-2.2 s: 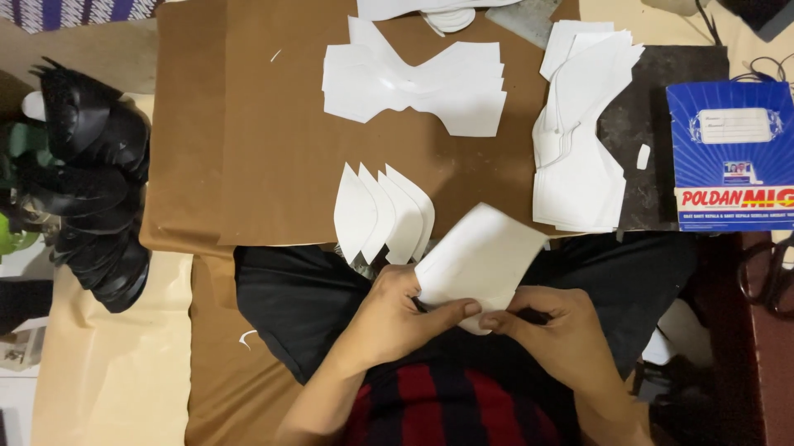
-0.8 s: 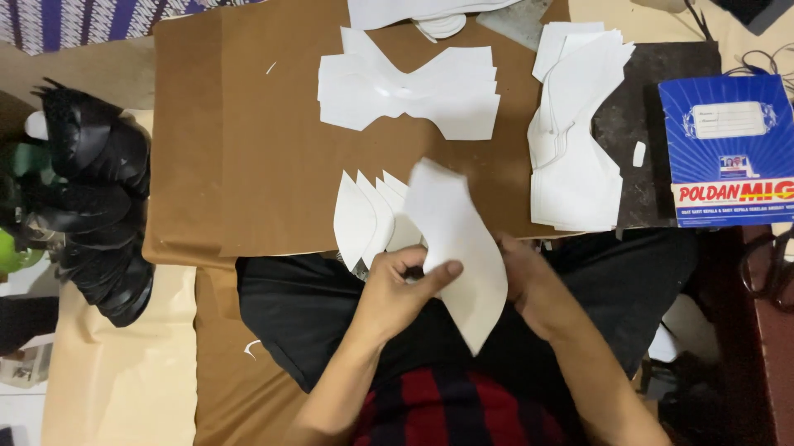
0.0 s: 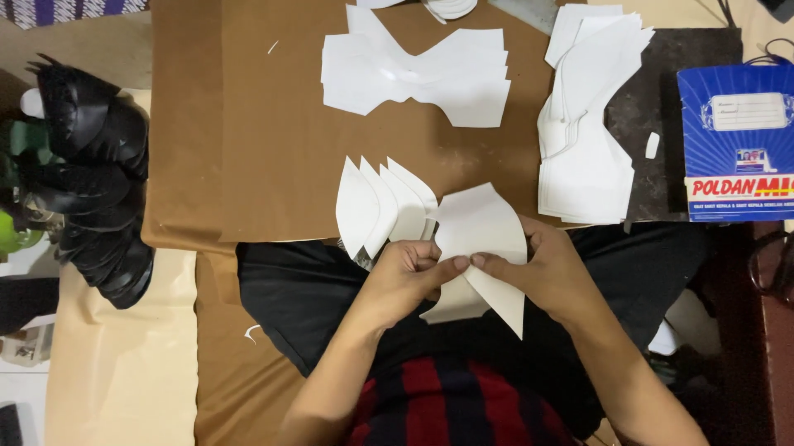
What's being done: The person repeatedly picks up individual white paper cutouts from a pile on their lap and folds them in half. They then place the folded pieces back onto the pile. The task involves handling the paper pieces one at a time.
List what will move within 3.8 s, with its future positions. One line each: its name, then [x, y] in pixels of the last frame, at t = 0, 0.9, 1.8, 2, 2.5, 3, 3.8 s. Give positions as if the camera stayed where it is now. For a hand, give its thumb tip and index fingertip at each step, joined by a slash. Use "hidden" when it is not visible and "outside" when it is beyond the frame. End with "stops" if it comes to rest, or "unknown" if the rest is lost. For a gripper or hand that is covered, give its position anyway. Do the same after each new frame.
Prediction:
white joined paper cutout: [478, 248] [479, 252] [474, 259] [464, 254] [456, 252] [454, 257] [496, 224]
left hand: [466, 260]/[441, 280] [471, 269]/[459, 276] [469, 235]/[465, 241] [446, 227]/[446, 226] [471, 249]/[461, 235] [473, 262]/[464, 252] [468, 269]/[436, 284]
right hand: [468, 256]/[479, 229] [480, 254]/[498, 236] [492, 272]/[506, 229] [484, 274]/[495, 246] [470, 270]/[482, 257] [469, 272]/[485, 281] [472, 266]/[475, 248]

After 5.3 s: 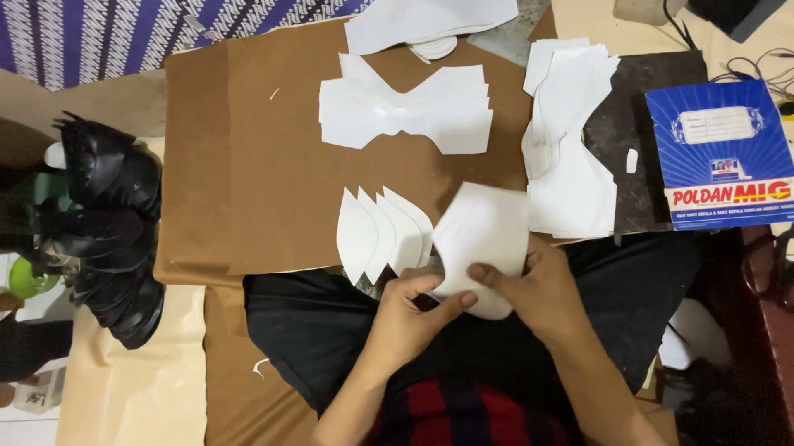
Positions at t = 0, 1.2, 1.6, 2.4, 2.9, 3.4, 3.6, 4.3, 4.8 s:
white joined paper cutout: [481, 245] [443, 270] [443, 284] [454, 106] [430, 14] stops
white leaf-shaped paper cutout: [416, 223] [416, 223] [416, 223] [416, 223] [416, 223] [416, 223] [416, 223] [405, 225] [487, 179]
left hand: [476, 294]/[441, 315] [426, 251]/[422, 269] [444, 286]/[442, 286] [392, 118]/[384, 129] [360, 34]/[364, 43] [396, 233]/[389, 218] [414, 261]/[401, 226] [377, 250]/[382, 231] [401, 228]/[398, 219]
right hand: [471, 267]/[480, 246] [454, 282]/[454, 269] [476, 312]/[454, 251] [507, 77]/[473, 99] [465, 28]/[468, 36] [424, 203]/[435, 200] [420, 227]/[432, 211] [401, 246]/[419, 226] [479, 188]/[501, 172]

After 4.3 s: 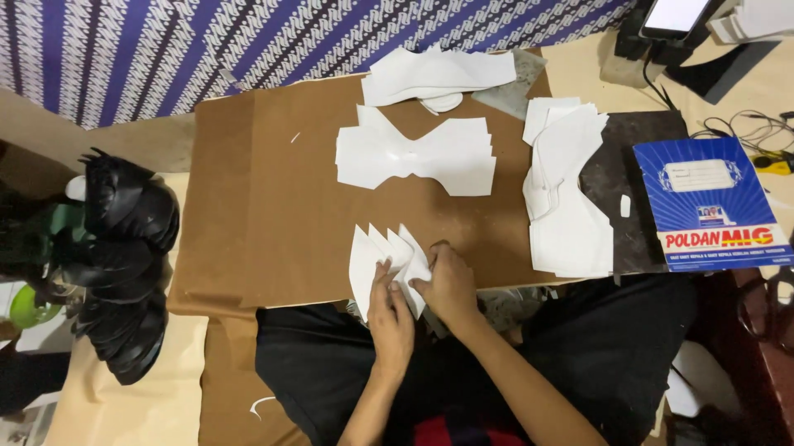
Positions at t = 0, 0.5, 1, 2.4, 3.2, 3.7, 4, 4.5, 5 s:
white leaf-shaped paper cutout: [418, 263] [498, 221] [473, 249] [548, 265] [520, 299] [515, 305] [513, 303] [510, 302] [510, 327]
white bow-shaped paper cutout: [416, 157] [416, 157] [416, 157] [462, 278] [464, 291] stops
left hand: [393, 286]/[397, 268] [415, 265]/[411, 257] [459, 238]/[463, 234] [449, 244]/[455, 234] [453, 299]/[441, 319] [457, 295]/[464, 310] [457, 296]/[460, 311] [464, 312]/[477, 281] [463, 336]/[456, 315]
right hand: [413, 283]/[430, 264] [490, 229]/[509, 215] [459, 254]/[482, 217] [537, 258]/[535, 244] [500, 312]/[507, 285] [494, 318]/[503, 286] [493, 315]/[501, 292] [489, 316]/[499, 287] [494, 331]/[495, 325]

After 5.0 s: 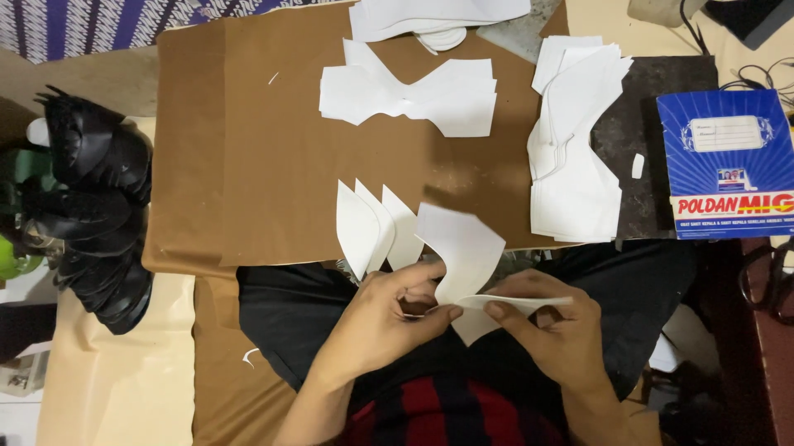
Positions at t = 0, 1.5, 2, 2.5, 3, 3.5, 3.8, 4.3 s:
white leaf-shaped paper cutout: [509, 305] [492, 318] [481, 321] [481, 287] [477, 288] [479, 278] [494, 261] [492, 264]
white bow-shaped paper cutout: [464, 263] [473, 263] [477, 265] [485, 269] [483, 262] [459, 290] [461, 297] [463, 303]
left hand: [455, 311]/[449, 289] [469, 317]/[468, 297] [476, 316]/[459, 308] [478, 321]/[471, 307] [481, 320]/[479, 291] [467, 254]/[465, 268] [452, 260]/[450, 289] [467, 261]/[446, 289]
right hand: [489, 305]/[490, 298] [485, 326]/[481, 316] [489, 319]/[493, 327] [484, 320]/[493, 272] [493, 299]/[503, 269] [471, 282]/[479, 244] [480, 254]/[478, 230] [473, 263]/[471, 243]

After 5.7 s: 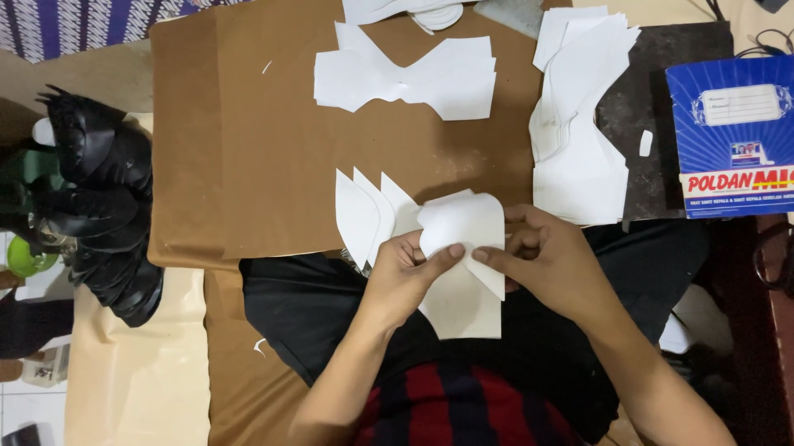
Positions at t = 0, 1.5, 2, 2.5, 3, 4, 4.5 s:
white leaf-shaped paper cutout: [469, 239] [458, 237] [466, 235] [495, 253] [485, 267] [486, 266] [491, 178]
white bow-shaped paper cutout: [460, 291] [463, 280] [466, 278] [501, 224] [480, 227] [496, 226] [491, 152]
left hand: [466, 247]/[464, 246] [465, 252]/[458, 239] [464, 254]/[458, 260] [476, 270]/[454, 283] [469, 281]/[438, 295] [462, 293]/[429, 281] [347, 173]/[408, 156]
right hand: [479, 254]/[494, 220] [468, 272]/[476, 275] [467, 270]/[469, 257] [480, 261]/[486, 238] [475, 275]/[476, 259] [505, 254]/[513, 220] [562, 171]/[564, 147]

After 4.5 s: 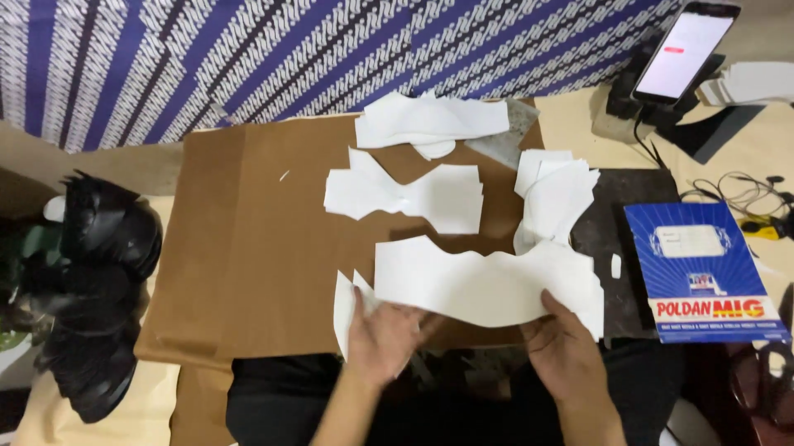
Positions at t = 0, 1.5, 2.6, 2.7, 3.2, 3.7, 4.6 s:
white leaf-shaped paper cutout: [484, 297] [433, 126] stops
white bow-shaped paper cutout: [484, 275] [433, 117] stops
white leaf-shaped paper cutout: [398, 314] [398, 314] [398, 315] [397, 314] [433, 297] [476, 325] [498, 344]
left hand: [353, 283]/[409, 270] [423, 330]/[426, 321] [390, 346]/[381, 318] [387, 343]/[380, 319] [424, 301]/[426, 289] [426, 252]/[436, 262] [391, 196]/[390, 203]
right hand: [546, 294]/[547, 270] [491, 264]/[500, 255] [397, 332]/[414, 302] [401, 323]/[413, 304] [430, 324]/[442, 293] [469, 314]/[474, 301] [494, 331]/[496, 319]

